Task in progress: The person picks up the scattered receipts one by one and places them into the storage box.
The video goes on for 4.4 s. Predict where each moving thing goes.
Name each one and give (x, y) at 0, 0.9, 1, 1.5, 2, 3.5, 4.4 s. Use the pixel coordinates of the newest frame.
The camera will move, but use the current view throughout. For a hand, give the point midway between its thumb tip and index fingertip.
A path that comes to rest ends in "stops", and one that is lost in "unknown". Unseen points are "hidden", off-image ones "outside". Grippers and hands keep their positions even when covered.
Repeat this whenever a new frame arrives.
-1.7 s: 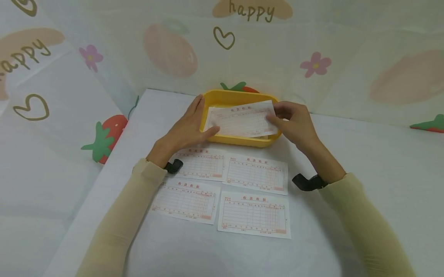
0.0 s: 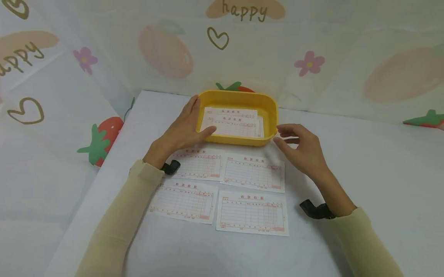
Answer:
white receipt with red print: (253, 172) (253, 172) (253, 172) (251, 172) (256, 168) (258, 130) (243, 117)
right hand: (270, 134) (264, 169) (264, 168) (265, 169) (272, 165) (279, 137) (261, 115)

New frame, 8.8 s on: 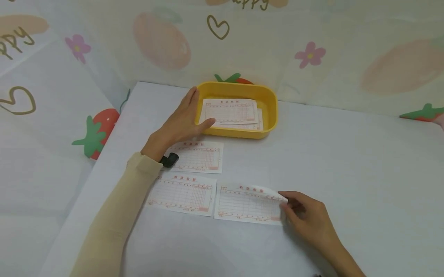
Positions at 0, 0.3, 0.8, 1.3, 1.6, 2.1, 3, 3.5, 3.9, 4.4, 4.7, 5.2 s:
white receipt with red print: (250, 204) (254, 197) (262, 178) (268, 144) (267, 118) (245, 111) (230, 118) stops
right hand: (274, 196) (277, 193) (285, 178) (291, 141) (288, 117) (265, 104) (249, 112) (247, 121) (232, 141) (216, 151) (212, 156) (210, 155)

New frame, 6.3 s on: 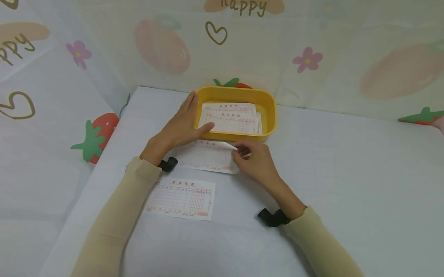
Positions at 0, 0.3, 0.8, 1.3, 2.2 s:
white receipt with red print: (206, 156) (215, 154) (222, 158) (239, 150) (250, 116)
right hand: (229, 150) (237, 150) (245, 148) (260, 142) (271, 113)

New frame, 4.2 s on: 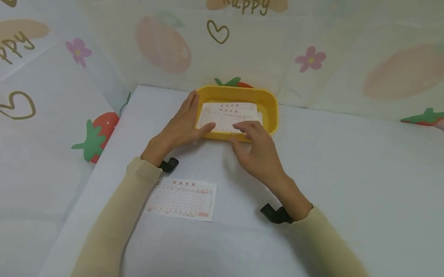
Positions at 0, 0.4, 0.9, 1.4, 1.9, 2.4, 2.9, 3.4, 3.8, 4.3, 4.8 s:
white receipt with red print: (181, 199) (181, 199) (181, 199) (181, 198) (184, 198) (200, 190) (221, 188) (245, 187) (261, 194) (274, 186) (275, 141)
right hand: (228, 136) (212, 174) (204, 189) (203, 191) (206, 190) (217, 178) (238, 173) (262, 176) (276, 181) (290, 170) (295, 138)

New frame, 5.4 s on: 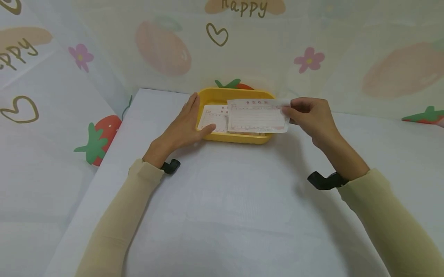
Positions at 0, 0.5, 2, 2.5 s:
white receipt with red print: (258, 116) (243, 117) (232, 125) (232, 125)
right hand: (277, 110) (261, 109) (298, 129) (302, 130)

